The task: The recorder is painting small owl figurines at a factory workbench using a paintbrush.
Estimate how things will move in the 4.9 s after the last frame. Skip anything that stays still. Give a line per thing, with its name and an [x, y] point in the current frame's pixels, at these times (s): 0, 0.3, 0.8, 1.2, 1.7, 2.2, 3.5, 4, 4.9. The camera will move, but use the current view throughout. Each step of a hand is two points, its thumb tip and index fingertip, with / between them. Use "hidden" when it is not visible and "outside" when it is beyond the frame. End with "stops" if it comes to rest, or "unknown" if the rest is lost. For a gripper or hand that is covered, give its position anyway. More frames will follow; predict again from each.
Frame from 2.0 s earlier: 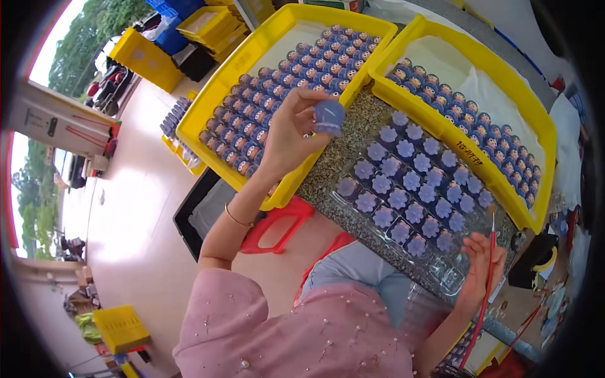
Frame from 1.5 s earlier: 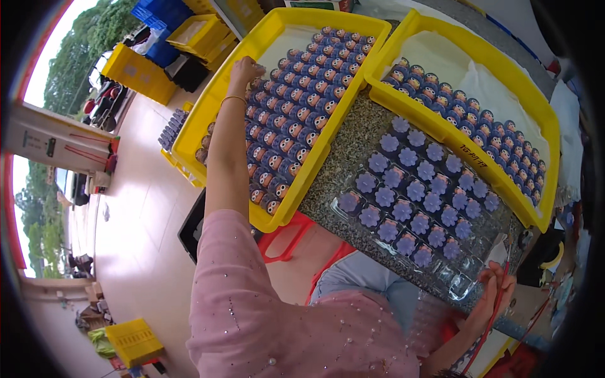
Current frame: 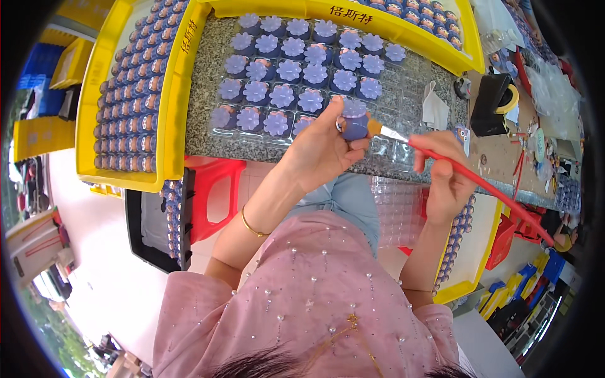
red-handled paintbrush: [473, 177] [446, 203] [500, 170] [477, 173] [489, 217] [456, 174] [474, 167] [484, 132] [498, 134]
purple owl figurine: [354, 121] [353, 129] [347, 128] [349, 133] [353, 136] [356, 139] [350, 145] [342, 138] [107, 63]
left hand: [341, 93]/[369, 117] [342, 99]/[370, 119] [365, 136]/[364, 118] [360, 149]/[359, 101] [369, 155]/[357, 111] [365, 153]/[357, 112] [360, 156]/[357, 125] [359, 154]/[342, 111] [113, 67]/[108, 52]
right hand: [439, 159]/[427, 141] [384, 170]/[381, 156] [463, 146]/[443, 141] [434, 152]/[415, 145] [413, 151]/[414, 145] [416, 149]/[404, 143] [420, 149]/[411, 146] [416, 154]/[399, 151] [487, 128]/[472, 121]

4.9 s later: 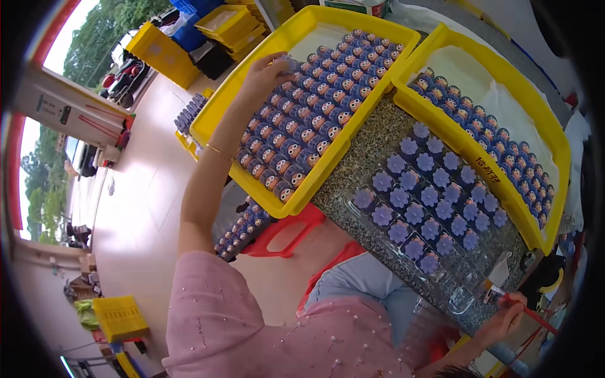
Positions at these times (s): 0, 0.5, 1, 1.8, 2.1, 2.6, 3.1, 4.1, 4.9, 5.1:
red-handled paintbrush: [527, 311] [521, 326] [486, 255] [500, 328] [475, 347] [512, 336] [492, 334] [499, 330] [508, 338] [474, 321]
purple owl figurine: [286, 66] [300, 60] hidden hidden hidden hidden hidden hidden hidden hidden
purple owl figurine: [499, 218] [499, 218] [499, 218] [448, 263] [441, 262] [439, 268] [437, 263] [438, 271] stops
left hand: [291, 75]/[293, 58] [307, 59]/[305, 56] [326, 70]/[330, 45] [461, 241]/[465, 267] [451, 239]/[458, 259] [445, 279]/[456, 258] [436, 281]/[455, 253] [434, 286]/[455, 259] [434, 287]/[455, 265] [439, 289]/[458, 263]
right hand: [523, 304]/[517, 294] [520, 311]/[519, 299] [497, 228]/[508, 225] [492, 301]/[497, 288] [466, 311]/[464, 300] [503, 320]/[492, 312] [477, 332]/[464, 325] [487, 304]/[480, 301] [489, 295]/[486, 290] [473, 299]/[469, 291]

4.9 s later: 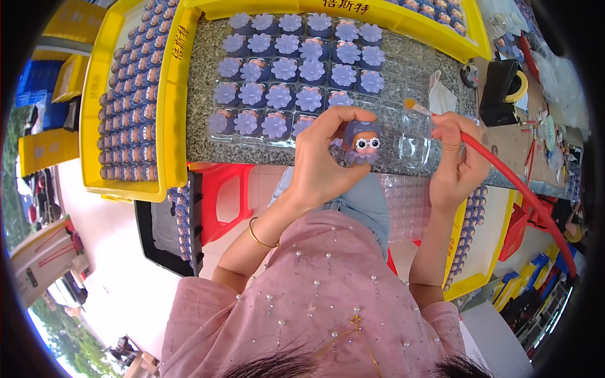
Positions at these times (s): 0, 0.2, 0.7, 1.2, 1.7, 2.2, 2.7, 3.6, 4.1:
red-handled paintbrush: [506, 172] [440, 171] [429, 175] [442, 165] [468, 212] [470, 200] [472, 213] [485, 178] [493, 186]
purple owl figurine: [361, 142] [362, 140] [360, 141] [351, 129] [343, 128] [351, 133] [351, 133] [358, 141] [359, 134]
left hand: [363, 157]/[367, 118] [368, 156]/[365, 114] [364, 160]/[361, 119] [366, 157]/[350, 102] [357, 145]/[340, 109] [363, 154]/[352, 109] [368, 157]/[357, 106] [350, 159]/[374, 122] [355, 151]/[374, 112]
right hand: [437, 128]/[428, 124] [417, 144]/[403, 137] [411, 147]/[399, 146] [428, 133]/[412, 115] [416, 170]/[405, 155] [419, 165]/[409, 150] [413, 175]/[408, 159] [406, 157]/[407, 159] [411, 157]/[413, 154]

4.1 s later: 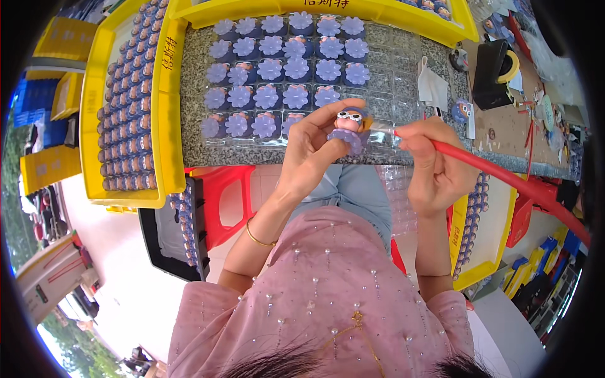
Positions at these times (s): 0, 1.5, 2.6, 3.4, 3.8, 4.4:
red-handled paintbrush: [487, 167] [473, 138] [464, 82] [383, 94] [389, 109] [444, 219]
purple owl figurine: [351, 129] [353, 140] [109, 78] hidden hidden hidden
purple owl figurine: [356, 74] [356, 74] [356, 74] [356, 74] [367, 71] [349, 151]
left hand: [344, 145]/[361, 104] [362, 148]/[370, 116] [112, 72]/[108, 64] [127, 38]/[121, 32] [143, 88]/[153, 57] [328, 123]/[364, 130]
right hand: [397, 144]/[399, 141] [402, 118]/[397, 122] [447, 73]/[429, 80] [361, 67]/[375, 49] [359, 86]/[380, 74] [403, 204]/[405, 181]

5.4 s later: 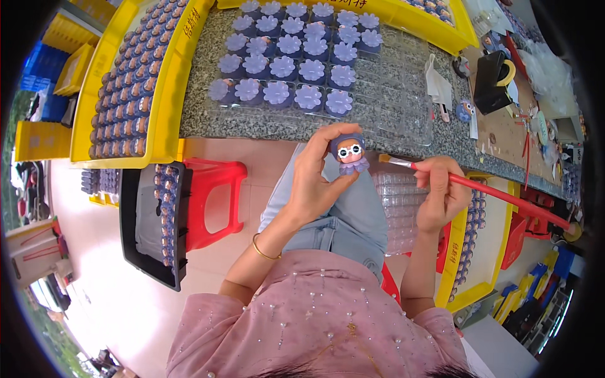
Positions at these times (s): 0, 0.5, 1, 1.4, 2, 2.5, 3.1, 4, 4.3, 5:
red-handled paintbrush: [482, 188] [484, 187] [479, 183] [477, 197] [457, 172] [455, 188] [444, 235] [537, 80] [459, 188] [460, 196]
purple owl figurine: [349, 153] [349, 152] [349, 157] [350, 166] [344, 160] [342, 159] [346, 158] [348, 138] [352, 138] [354, 147]
left hand: [354, 170]/[352, 126] [353, 166]/[352, 129] [352, 171]/[353, 135] [352, 177]/[359, 145] [356, 181]/[350, 136] [354, 179]/[353, 136] [358, 178]/[357, 134] [363, 159]/[342, 113] [372, 162]/[350, 119] [370, 174]/[357, 126]
right hand: [432, 164]/[417, 166] [445, 156]/[436, 157] [425, 154]/[414, 154] [409, 156]/[405, 155] [422, 174]/[403, 177] [430, 171]/[406, 170] [378, 207]/[386, 176] [508, 59]/[501, 57] [453, 152]/[442, 141] [412, 178]/[410, 168]

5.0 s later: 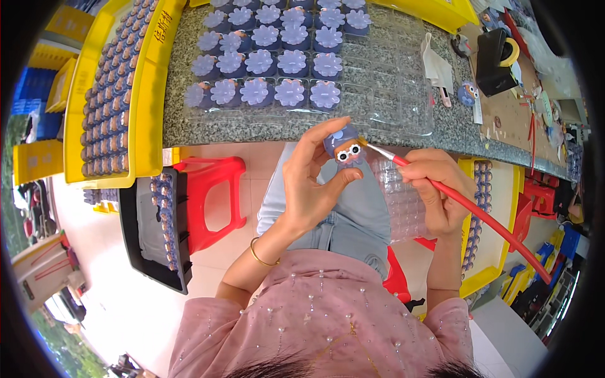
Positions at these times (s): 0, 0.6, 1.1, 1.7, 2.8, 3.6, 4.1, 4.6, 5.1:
red-handled paintbrush: [465, 202] [490, 186] [468, 233] [462, 202] [472, 193] [469, 165] [477, 199] [468, 170] [466, 168]
purple owl figurine: [345, 148] [349, 147] [348, 150] [356, 156] [344, 158] [350, 160] [344, 150] stops
left hand: [365, 174]/[347, 123] [366, 179]/[347, 118] [365, 180]/[351, 123] [373, 187]/[360, 129] [362, 176]/[354, 134] [364, 186]/[353, 135] [362, 178]/[342, 131] [367, 185]/[348, 133] [363, 181]/[344, 126]
right hand: [411, 182]/[408, 171] [448, 172]/[439, 163] [400, 193]/[403, 179] [413, 184]/[411, 175] [390, 166]/[393, 166] [426, 150]/[424, 148] [401, 163]/[404, 157] [418, 154]/[411, 147] [421, 159]/[411, 161]

